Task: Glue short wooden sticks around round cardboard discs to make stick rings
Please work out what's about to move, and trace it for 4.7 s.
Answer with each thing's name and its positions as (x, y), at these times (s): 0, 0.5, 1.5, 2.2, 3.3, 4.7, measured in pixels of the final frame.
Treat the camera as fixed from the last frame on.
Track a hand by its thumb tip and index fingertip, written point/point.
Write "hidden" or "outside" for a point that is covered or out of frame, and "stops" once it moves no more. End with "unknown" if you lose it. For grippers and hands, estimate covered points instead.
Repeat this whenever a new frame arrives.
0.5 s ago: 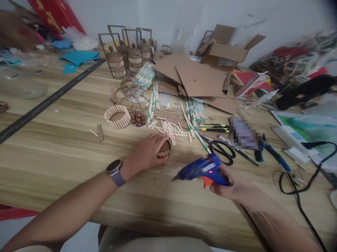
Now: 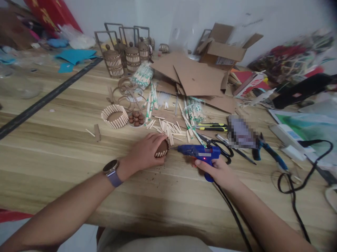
blue hot glue gun: (203, 154) (194, 161) (193, 162) (192, 163) (193, 158) (194, 167)
right hand: (192, 159)/(194, 164) (187, 166)/(190, 171) (185, 167)/(186, 170) (185, 167)/(185, 169) (186, 163)/(184, 163) (190, 174)/(191, 173)

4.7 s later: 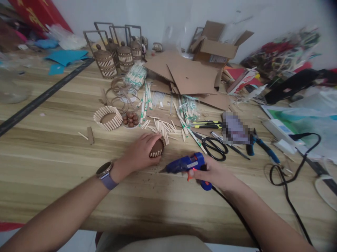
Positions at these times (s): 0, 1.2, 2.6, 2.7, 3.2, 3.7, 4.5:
blue hot glue gun: (190, 165) (183, 171) (183, 171) (183, 171) (183, 171) (183, 171) (201, 151)
short wooden stick: hidden (176, 139) (163, 151) (163, 151) (162, 152) hidden hidden
right hand: (185, 172)/(187, 171) (180, 140)/(176, 142) (165, 152)/(164, 153) (165, 152)/(164, 154) (163, 151)/(164, 154) (167, 152)/(170, 148) (195, 169)/(194, 160)

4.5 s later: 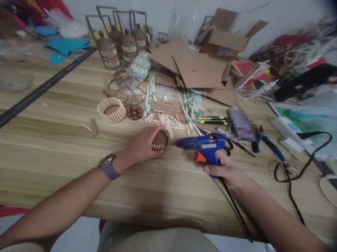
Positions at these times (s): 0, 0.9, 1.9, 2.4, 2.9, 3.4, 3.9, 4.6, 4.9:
blue hot glue gun: (205, 146) (194, 153) (190, 155) (191, 154) (196, 154) (189, 160) stops
short wooden stick: hidden hidden hidden hidden hidden hidden hidden (177, 134) (173, 140)
right hand: (199, 164)/(198, 155) (186, 158)/(184, 159) (184, 159)/(182, 160) (183, 159)/(182, 161) (192, 167)/(192, 163) (187, 164)/(187, 156) (179, 128)/(177, 130) (184, 133)/(180, 135) (175, 144)/(174, 144)

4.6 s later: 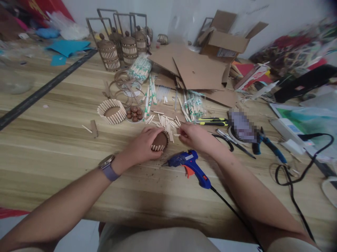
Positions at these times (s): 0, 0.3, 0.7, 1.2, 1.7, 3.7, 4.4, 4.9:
blue hot glue gun: (188, 162) (188, 162) (188, 162) (188, 162) (188, 162) (188, 162) (205, 150) (196, 153)
short wooden stick: (177, 135) (173, 141) (169, 146) (166, 147) (166, 147) hidden hidden hidden
left hand: (159, 150)/(165, 130) (159, 150)/(165, 130) (160, 151)/(166, 130) (161, 151)/(166, 130) (160, 151)/(166, 130) (161, 150)/(162, 120) stops
right hand: (184, 134)/(180, 137) (175, 146)/(174, 146) (172, 147)/(168, 150) (168, 147)/(166, 150) (167, 146)/(166, 149) (158, 198)/(165, 196) (201, 166)/(203, 159) (186, 159)/(187, 161)

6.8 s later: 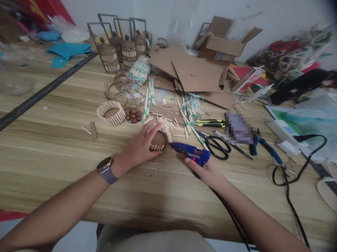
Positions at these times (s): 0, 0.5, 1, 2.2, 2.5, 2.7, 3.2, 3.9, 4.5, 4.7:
blue hot glue gun: (193, 153) (186, 167) (185, 168) (185, 168) (185, 168) (185, 168) (185, 168) (185, 168) (186, 165) (185, 165)
short wooden stick: (179, 136) (179, 136) (177, 136) (164, 147) (164, 147) (164, 147) (163, 148) (162, 149) hidden hidden
right hand: (183, 158)/(181, 156) (183, 165)/(183, 161) (181, 137)/(174, 132) (167, 149)/(168, 149) (166, 149)/(168, 149) (166, 149)/(168, 149) (165, 149)/(168, 150) (165, 150)/(167, 151) (189, 177)/(193, 174) (193, 178)/(195, 174)

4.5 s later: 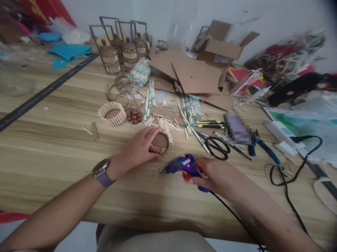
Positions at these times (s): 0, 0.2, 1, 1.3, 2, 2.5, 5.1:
blue hot glue gun: (186, 165) (186, 165) (196, 155) (193, 160) (191, 161) (190, 161) (184, 167)
right hand: (189, 177)/(194, 174) (193, 178)/(195, 174) (186, 163)/(188, 162) (186, 166)/(186, 168) (185, 166)/(183, 167) (184, 166)/(182, 166) unknown

